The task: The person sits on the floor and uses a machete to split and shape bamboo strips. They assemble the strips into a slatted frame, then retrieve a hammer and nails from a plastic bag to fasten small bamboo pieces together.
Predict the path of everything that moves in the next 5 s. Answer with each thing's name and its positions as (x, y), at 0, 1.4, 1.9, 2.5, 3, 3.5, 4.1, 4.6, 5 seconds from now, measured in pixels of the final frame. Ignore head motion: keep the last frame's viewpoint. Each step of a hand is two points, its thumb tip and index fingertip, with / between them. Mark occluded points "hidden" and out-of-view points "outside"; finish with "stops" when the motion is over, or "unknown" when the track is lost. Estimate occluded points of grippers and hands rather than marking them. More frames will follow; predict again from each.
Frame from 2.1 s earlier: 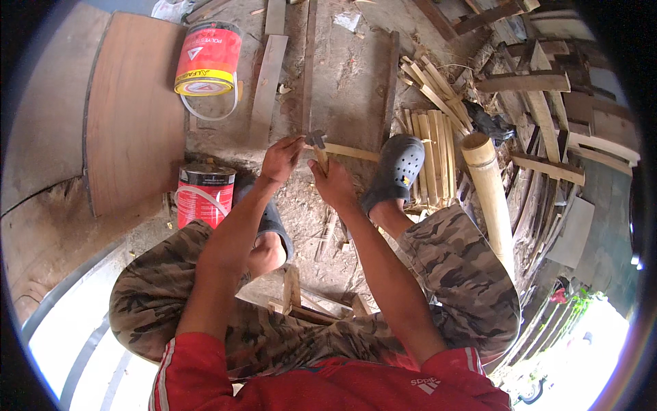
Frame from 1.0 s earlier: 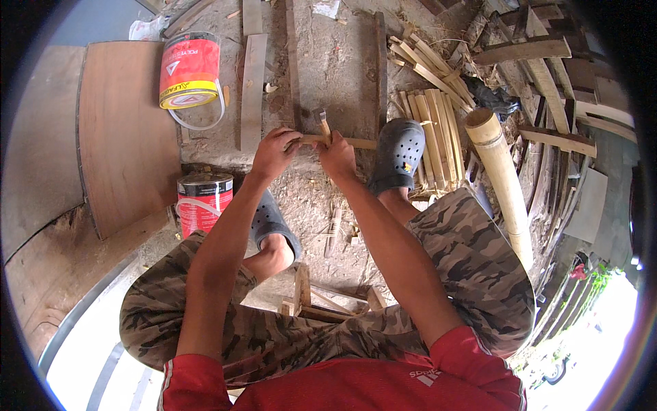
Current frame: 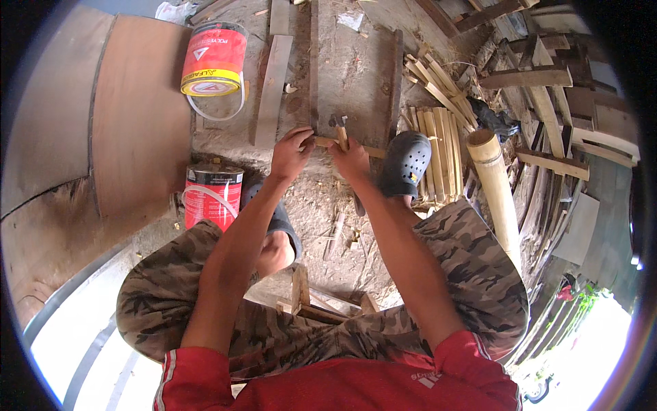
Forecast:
claw hammer with wooden handle: (342, 135) (333, 150) (333, 150) (341, 153) (334, 151) (330, 151) (331, 147) (329, 150) (335, 152)
right hand: (328, 145)/(343, 149) (319, 156)/(333, 156) (322, 154)/(332, 155) (323, 158)/(327, 174) (317, 156)/(324, 173) (321, 157)/(334, 161) (322, 155)/(335, 156) (321, 160)/(333, 164) (325, 157)/(335, 163)

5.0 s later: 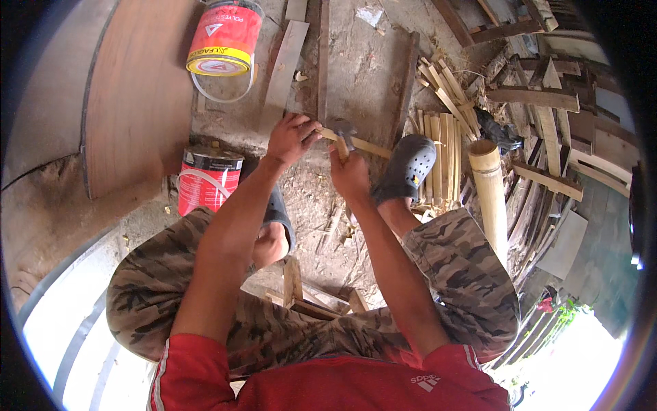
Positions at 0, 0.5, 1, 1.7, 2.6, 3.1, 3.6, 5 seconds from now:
claw hammer with wooden handle: (342, 146) (339, 143) (347, 143) (338, 142) (351, 129) (354, 127) (348, 127) (343, 128)
long dark wooden batten: (323, 54) (323, 54) (323, 54) (323, 54) (323, 56) (323, 58) (327, 70) (341, 66)
left hand: (318, 136)/(317, 126) (318, 136)/(317, 126) (319, 135)/(317, 126) (318, 135)/(317, 124) (325, 146)/(310, 115) (322, 143)/(310, 121) (312, 147)/(304, 126) (311, 141)/(308, 130)
right hand: (331, 151)/(339, 158) (327, 147)/(339, 159) (333, 144)/(343, 157) (328, 147)/(341, 152) (342, 146)/(355, 139) (345, 141)/(357, 139) (345, 143)/(355, 140) (340, 147)/(351, 142)

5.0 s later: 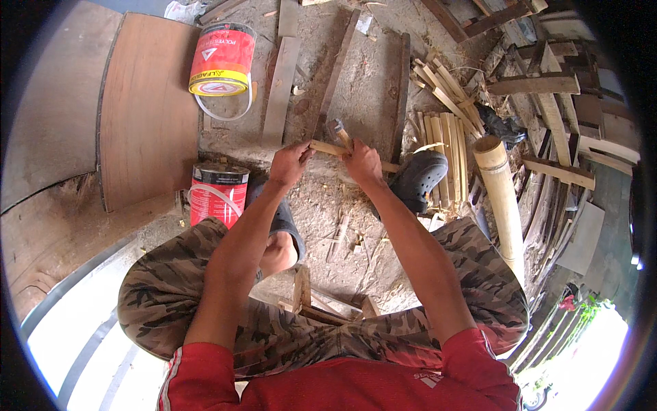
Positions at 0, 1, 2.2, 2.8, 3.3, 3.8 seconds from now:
claw hammer with wooden handle: (344, 137) (344, 137) (346, 138) (348, 138) (334, 146) (338, 145)
right hand: (342, 156)/(353, 150) (340, 156)/(353, 151) (339, 156)/(352, 149) (340, 155)/(355, 149) (326, 154)/(341, 157) (327, 153)/(342, 157)

